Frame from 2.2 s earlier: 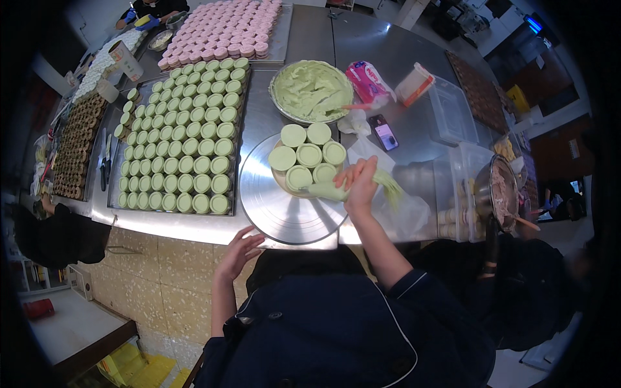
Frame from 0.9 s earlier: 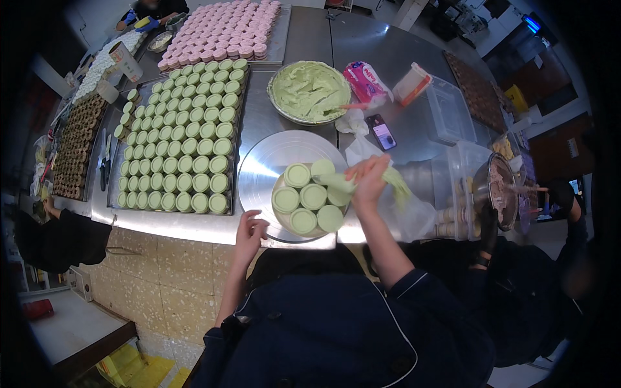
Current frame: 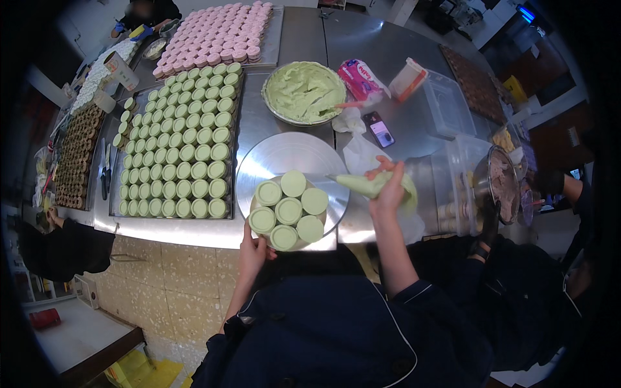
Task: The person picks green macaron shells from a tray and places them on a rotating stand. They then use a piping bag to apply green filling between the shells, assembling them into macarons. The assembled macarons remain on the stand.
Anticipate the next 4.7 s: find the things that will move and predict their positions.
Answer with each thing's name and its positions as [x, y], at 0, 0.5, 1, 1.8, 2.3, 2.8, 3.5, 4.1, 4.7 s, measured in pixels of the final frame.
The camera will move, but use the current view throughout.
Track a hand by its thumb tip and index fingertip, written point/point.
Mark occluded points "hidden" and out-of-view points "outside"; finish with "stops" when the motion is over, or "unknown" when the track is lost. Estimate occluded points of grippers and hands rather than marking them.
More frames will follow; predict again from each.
piping bag of green cream: [375, 186] [352, 184] [341, 181] [337, 182] [338, 181] [341, 183] [344, 189] [349, 187] [368, 181]
round board of green macarons: [288, 210] [291, 206] [291, 207] [280, 202] [269, 181] [283, 160] [314, 164] [321, 187] [307, 204]
left hand: [262, 238]/[249, 217] [264, 233]/[251, 213] [263, 234]/[250, 216] [255, 239]/[260, 234] [253, 237]/[257, 234] [232, 225]/[233, 218] [234, 227]/[237, 219] [237, 229]/[238, 222] [272, 223]/[267, 203]
right hand: [401, 161]/[386, 171] [377, 152]/[358, 172] [360, 145]/[345, 170] [356, 147]/[341, 171] [358, 145]/[343, 170] [361, 146]/[346, 171] [365, 152]/[349, 176] [372, 154]/[355, 178] [402, 155]/[380, 174]

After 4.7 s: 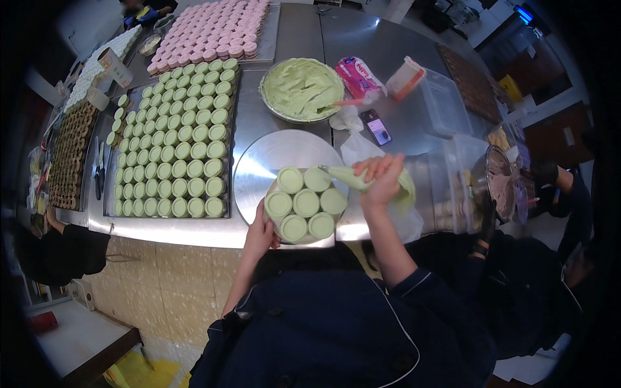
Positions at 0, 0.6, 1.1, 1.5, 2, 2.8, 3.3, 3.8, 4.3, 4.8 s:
piping bag of green cream: [369, 179] [366, 184] [340, 184] [341, 185] [342, 186] [341, 185] [345, 184] [351, 184] [365, 182] [368, 187]
round board of green macarons: [306, 203] [291, 206] [292, 205] [284, 202] [268, 182] [296, 155] [317, 167] [317, 189] [300, 203] [281, 211]
left hand: [270, 222]/[265, 202] [263, 231]/[254, 215] [270, 246]/[274, 242] [256, 240]/[260, 234] [243, 234]/[246, 227] [233, 229]/[238, 223] [231, 229]/[233, 219] [234, 230]/[234, 221] [264, 215]/[260, 199] [258, 239]/[245, 221]
right hand: [403, 154]/[381, 173] [394, 156]/[375, 176] [360, 149]/[345, 173] [361, 149]/[345, 174] [361, 150]/[346, 175] [361, 148]/[345, 174] [364, 148]/[348, 172] [372, 151]/[354, 174] [398, 156]/[375, 173] [400, 160]/[380, 178]

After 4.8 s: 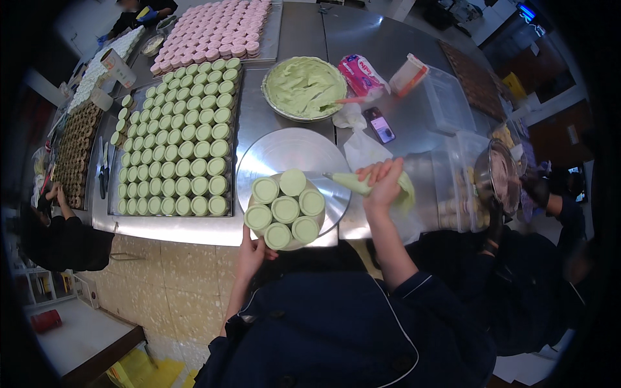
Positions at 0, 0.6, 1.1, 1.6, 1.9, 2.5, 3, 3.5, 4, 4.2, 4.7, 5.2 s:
piping bag of green cream: [371, 184] [349, 182] [341, 181] [342, 181] [344, 182] [346, 183] [347, 185] [350, 184] [353, 181] [356, 177] [401, 175] [383, 183]
round board of green macarons: [284, 210] [289, 202] [286, 200] [275, 192] [269, 177] [284, 154] [304, 154] [320, 169] [318, 189] [313, 194] [309, 198] [305, 201]
left hand: [261, 237]/[248, 219] [264, 235]/[249, 219] [270, 243]/[271, 235] [245, 230]/[243, 221] [248, 230]/[247, 224] [233, 226]/[233, 218] [249, 234]/[251, 226] [231, 223]/[229, 214] [243, 228]/[243, 219] [245, 227]/[244, 218] [257, 160]/[275, 158] [275, 153]/[298, 162]
right hand: [402, 157]/[383, 176] [369, 148]/[353, 172] [358, 146]/[342, 171] [361, 147]/[345, 172] [363, 147]/[348, 173] unknown

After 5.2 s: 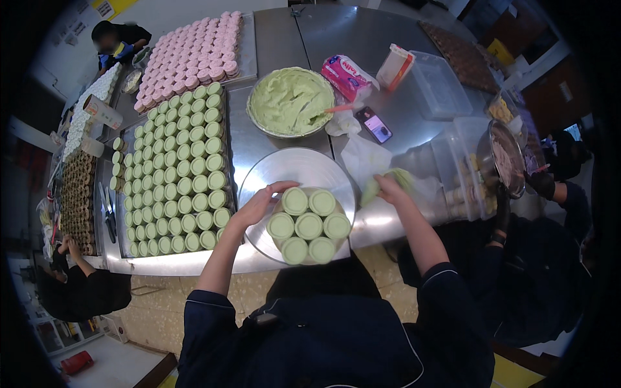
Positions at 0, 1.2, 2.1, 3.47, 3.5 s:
piping bag of green cream: [386, 183] [377, 175] stops
round board of green macarons: [309, 226] [293, 217] [293, 207] stops
green macaron: [337, 226] [337, 226] [313, 227] [410, 135] [410, 135]
green macaron: [295, 250] [295, 250] [256, 230] [283, 205] [284, 205]
left hand: [270, 184]/[296, 185] [265, 241]/[261, 226] [273, 228]/[243, 197] [269, 254]/[228, 230] [269, 254]/[228, 231]
right hand: [373, 175]/[373, 175] [336, 233]/[334, 207] [306, 227]/[329, 199] [385, 180]/[402, 162] [385, 180]/[402, 161]

